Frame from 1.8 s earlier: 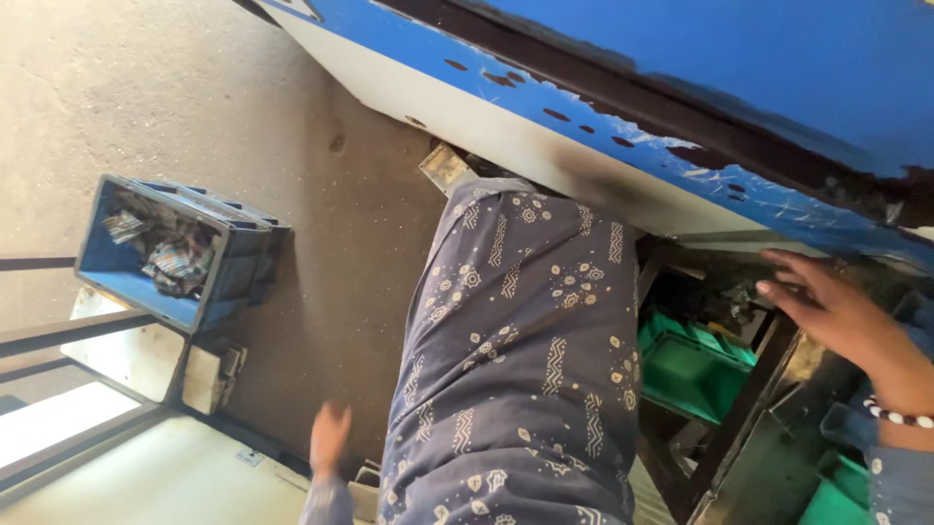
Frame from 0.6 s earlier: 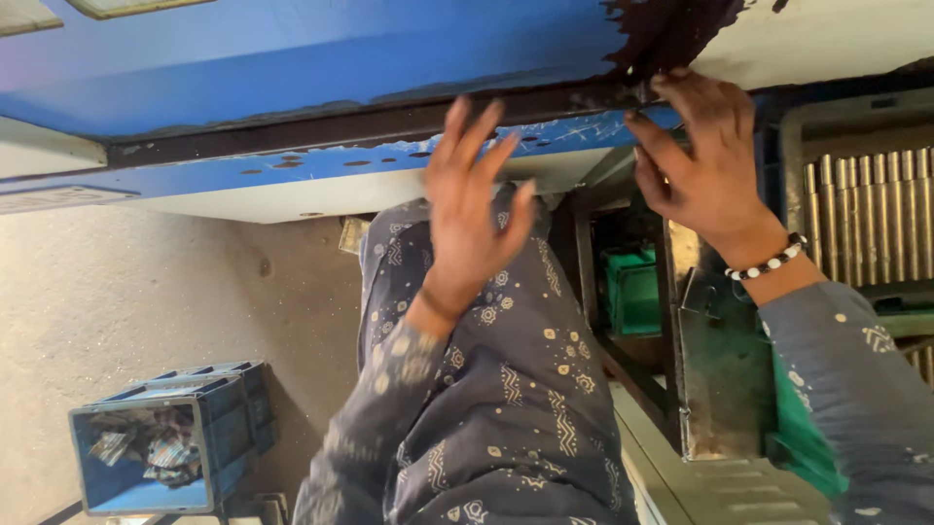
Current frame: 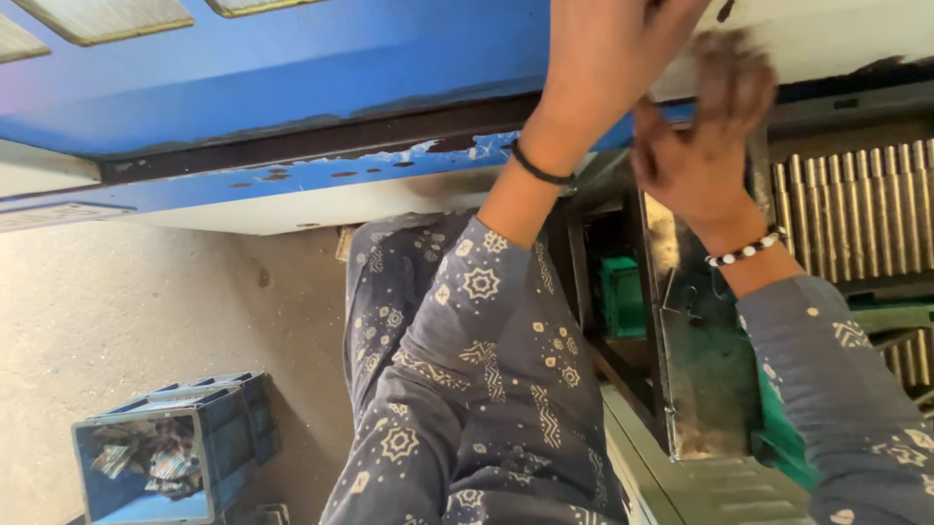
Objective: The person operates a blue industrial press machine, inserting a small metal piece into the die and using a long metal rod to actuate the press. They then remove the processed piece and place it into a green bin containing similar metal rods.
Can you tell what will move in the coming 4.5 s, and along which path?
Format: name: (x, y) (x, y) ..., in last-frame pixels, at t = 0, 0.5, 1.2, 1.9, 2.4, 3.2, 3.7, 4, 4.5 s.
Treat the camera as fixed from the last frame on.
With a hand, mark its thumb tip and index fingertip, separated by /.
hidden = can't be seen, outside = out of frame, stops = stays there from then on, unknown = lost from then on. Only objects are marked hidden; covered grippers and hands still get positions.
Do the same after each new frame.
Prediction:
left hand: outside/(658, 6) outside outside outside outside outside outside outside outside
right hand: (646, 142)/(627, 101) (595, 176)/(580, 144) (578, 172)/(575, 146) (601, 143)/(600, 119) (600, 153)/(593, 112) (604, 155)/(594, 103) (598, 155)/(589, 110) (590, 172)/(579, 134) (581, 164)/(575, 133)

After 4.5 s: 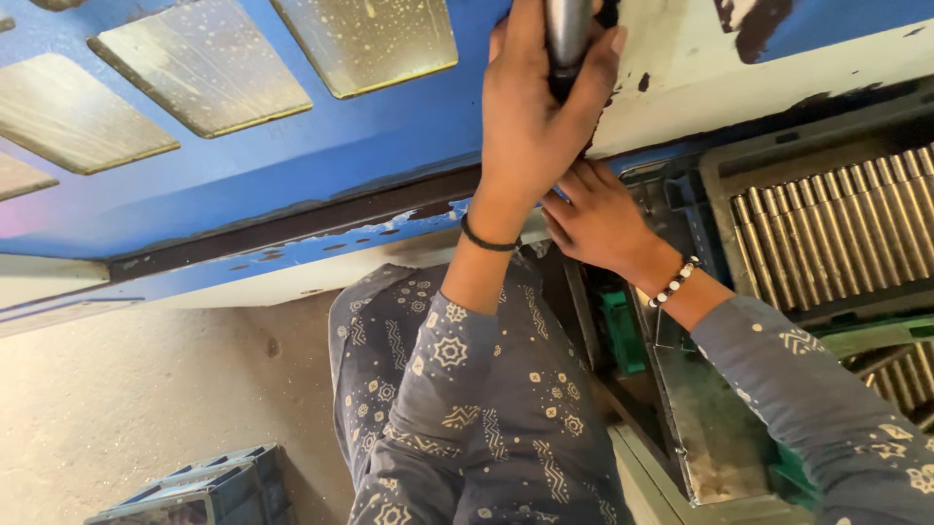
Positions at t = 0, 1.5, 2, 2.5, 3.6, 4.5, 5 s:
left hand: (610, 40)/outside (626, 47)/(590, 24) (620, 52)/(585, 3) (622, 54)/(581, 3) (624, 54)/outside (624, 55)/outside (622, 53)/outside

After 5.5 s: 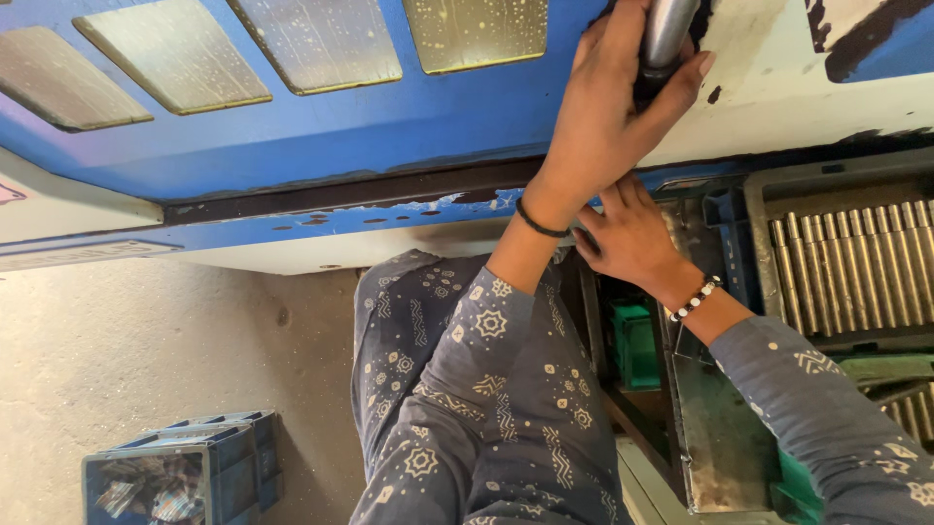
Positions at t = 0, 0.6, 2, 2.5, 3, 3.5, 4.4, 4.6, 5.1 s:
left hand: (707, 66)/outside (711, 63)/outside (710, 65)/outside (709, 64)/outside (708, 65)/outside (708, 66)/outside (704, 62)/outside (717, 64)/outside (752, 82)/(721, 1)
right hand: (579, 232)/(572, 195) (577, 232)/(573, 195) (578, 232)/(571, 194) (578, 232)/(572, 195) (579, 233)/(572, 195) (579, 234)/(571, 195) (578, 237)/(571, 199) (580, 241)/(574, 202) (544, 244)/(572, 194)

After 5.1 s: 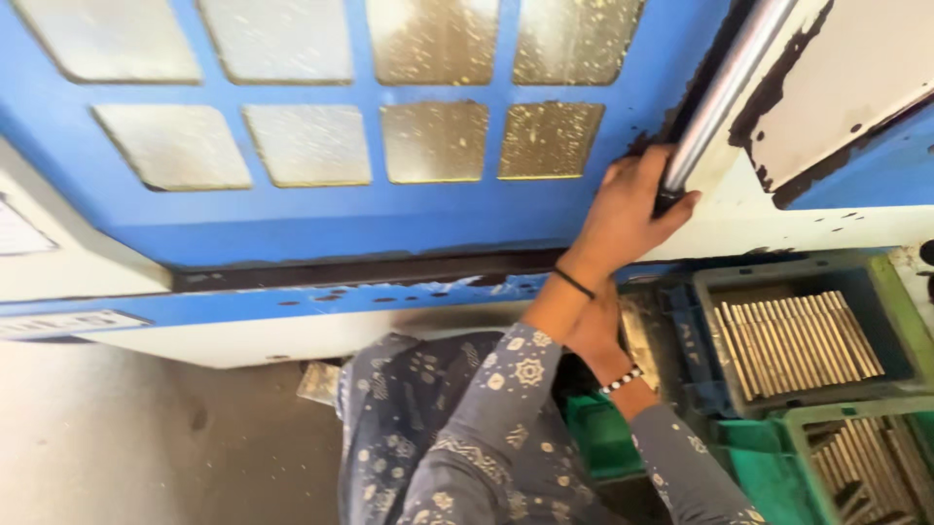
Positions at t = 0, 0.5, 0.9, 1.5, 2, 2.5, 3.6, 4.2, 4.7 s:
left hand: (694, 198)/(672, 153) (691, 211)/(685, 157) (673, 213)/(661, 168) (672, 191)/(651, 153) (670, 186)/(652, 156) (675, 186)/(658, 152) (686, 191)/(663, 156) stops
right hand: (539, 311)/(560, 271) (687, 297)/(691, 275) (447, 232)/(436, 219) (489, 101)/(477, 75) (489, 102)/(486, 72) (495, 103)/(493, 76) (499, 109)/(496, 80) (497, 113)/(492, 81) (499, 117)/(492, 84)

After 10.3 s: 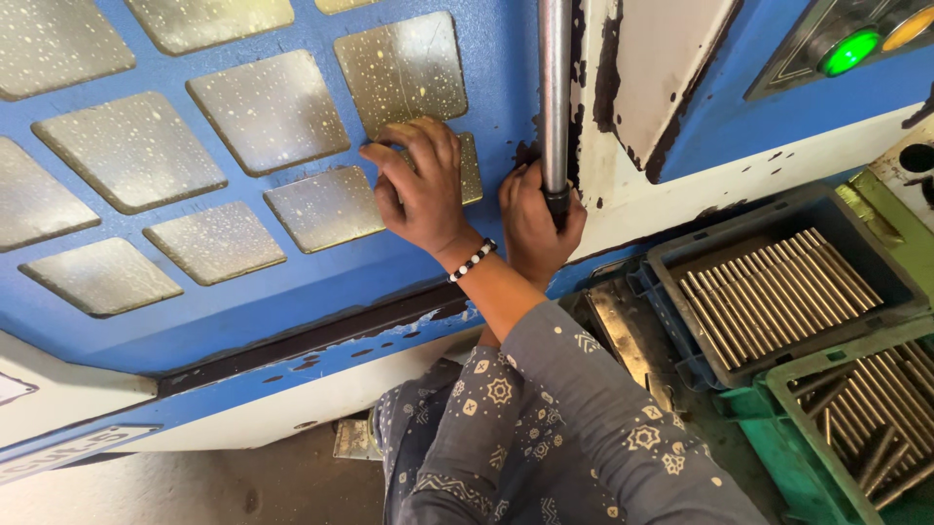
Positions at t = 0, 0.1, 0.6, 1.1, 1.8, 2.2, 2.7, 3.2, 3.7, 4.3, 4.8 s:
right hand: (384, 177)/(368, 149) (385, 177)/(370, 149) (385, 178)/(369, 152) (385, 178)/(367, 154) (381, 176)/(363, 152) (381, 179)/(359, 151) (381, 175)/(354, 147) (378, 178)/(354, 150) (383, 174)/(357, 144) (380, 176)/(349, 145) (380, 171)/(344, 148)

